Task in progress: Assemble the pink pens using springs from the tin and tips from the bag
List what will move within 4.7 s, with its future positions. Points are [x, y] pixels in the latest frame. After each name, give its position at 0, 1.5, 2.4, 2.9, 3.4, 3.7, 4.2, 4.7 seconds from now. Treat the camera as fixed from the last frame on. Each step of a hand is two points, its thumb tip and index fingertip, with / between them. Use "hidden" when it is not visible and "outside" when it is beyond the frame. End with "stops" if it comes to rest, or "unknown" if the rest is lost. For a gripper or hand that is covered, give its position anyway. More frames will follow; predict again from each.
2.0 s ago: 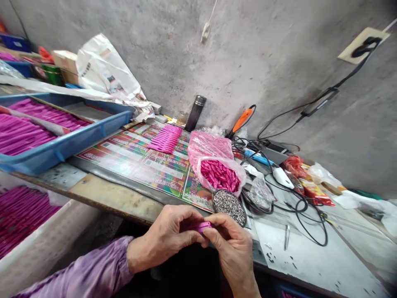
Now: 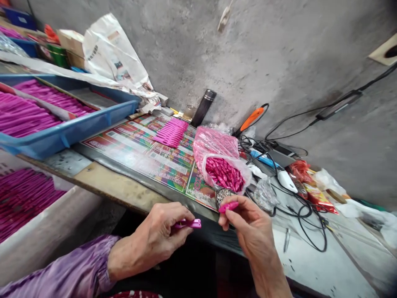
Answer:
pink two-piece pen body: [187, 224] [192, 253] [182, 262] [173, 274] [170, 280] [171, 279] [172, 275] [181, 264]
shiny magenta pen tip: [228, 207] [212, 251] [195, 260] [188, 272] [185, 280] [184, 278] [186, 276] [194, 267]
left hand: [190, 226]/[195, 228] [191, 254]/[198, 258] [183, 260]/[187, 262] [179, 272]/[180, 272] [177, 280]/[178, 281] [176, 278]/[176, 281] [177, 272]/[178, 274] [183, 264]/[186, 266]
right hand: [223, 205]/[224, 203] [209, 249]/[209, 242] [190, 264]/[187, 253] [184, 276]/[182, 271] [179, 282]/[178, 279] [178, 282]/[177, 280] [181, 278]/[181, 273] [186, 269]/[185, 266]

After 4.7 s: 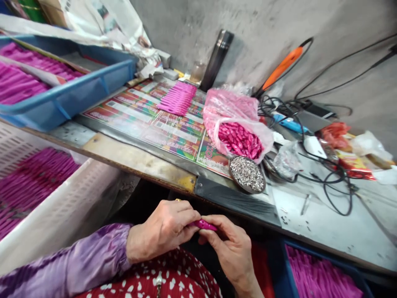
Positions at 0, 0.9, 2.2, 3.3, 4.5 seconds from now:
pink two-piece pen body: [195, 223] [195, 204] [200, 219] hidden [196, 202]
shiny magenta pen tip: [207, 225] [208, 205] [206, 219] [207, 218] [206, 203]
left hand: [197, 222]/[199, 224] [194, 202]/[200, 205] [199, 217]/[196, 223] [201, 219]/[198, 225] [193, 201]/[197, 204]
right hand: [200, 227]/[199, 224] [245, 186]/[242, 182] [212, 215]/[210, 222] [210, 218]/[207, 224] [241, 183]/[239, 179]

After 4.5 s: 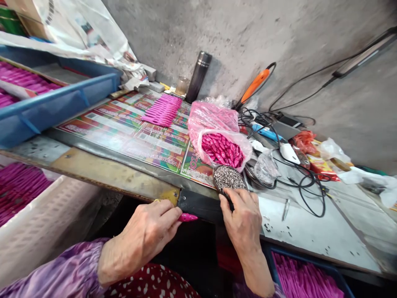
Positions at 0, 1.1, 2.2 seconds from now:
pink two-piece pen body: [179, 218] [174, 225] hidden
shiny magenta pen tip: [189, 218] [190, 225] [184, 227]
left hand: [175, 217]/[180, 219] [176, 226]/[180, 228] [178, 227]/[175, 234]
right hand: [224, 193]/[222, 189] [210, 211]/[209, 217] [191, 230]/[184, 233]

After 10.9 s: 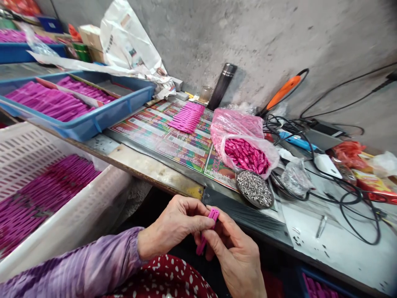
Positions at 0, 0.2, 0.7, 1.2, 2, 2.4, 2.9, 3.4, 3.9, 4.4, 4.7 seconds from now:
pink pen body half: [205, 230] [206, 227] [228, 185] [234, 167] [221, 191] [221, 192] [228, 184] [238, 167] [223, 191] stops
pink pen body half: [208, 232] [210, 229] [232, 186] [236, 169] [225, 194] [225, 195] [232, 186] [242, 169] [226, 193] stops
left hand: [221, 223]/[211, 227] [222, 219]/[212, 224] [252, 177]/[236, 183] [265, 159]/[240, 163] [236, 193]/[231, 192] [238, 193]/[232, 193] [249, 182]/[237, 183] [267, 161]/[248, 162] [239, 191]/[230, 190] stops
right hand: [205, 227]/[201, 211] [205, 225]/[202, 208] [226, 182]/[223, 175] [231, 163]/[229, 160] [220, 192]/[224, 177] [219, 192]/[223, 179] [225, 183]/[226, 170] [235, 161]/[234, 156] [221, 191]/[224, 177] [221, 190]/[223, 178] [221, 191]/[221, 179]

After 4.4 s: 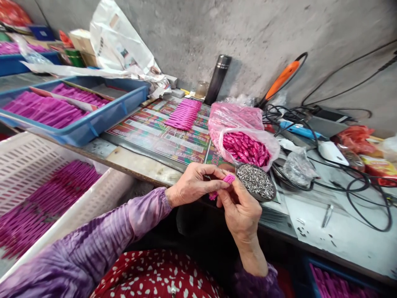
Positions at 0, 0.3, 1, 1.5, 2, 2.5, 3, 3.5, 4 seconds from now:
pink pen body half: [220, 186] [220, 186] [221, 185] [232, 161] [216, 198] [223, 192] [211, 190] [205, 188] [203, 188]
pink pen body half: [224, 189] [224, 189] [224, 188] [236, 163] [219, 201] [225, 196] [212, 192] [206, 191] [205, 190]
left hand: [236, 186]/[228, 185] [236, 185]/[230, 185] [237, 183]/[228, 184] [257, 154]/[243, 158] [234, 196]/[224, 196] [230, 201]/[227, 198] [215, 193]/[218, 194] [207, 191]/[211, 192] [207, 190]/[211, 192]
right hand: [220, 186]/[221, 173] [219, 186]/[220, 175] [220, 184]/[221, 172] [229, 156]/[229, 158] [228, 186]/[224, 178] [228, 191]/[226, 193] [241, 173]/[239, 176] [242, 157]/[243, 159] [252, 158]/[248, 158]

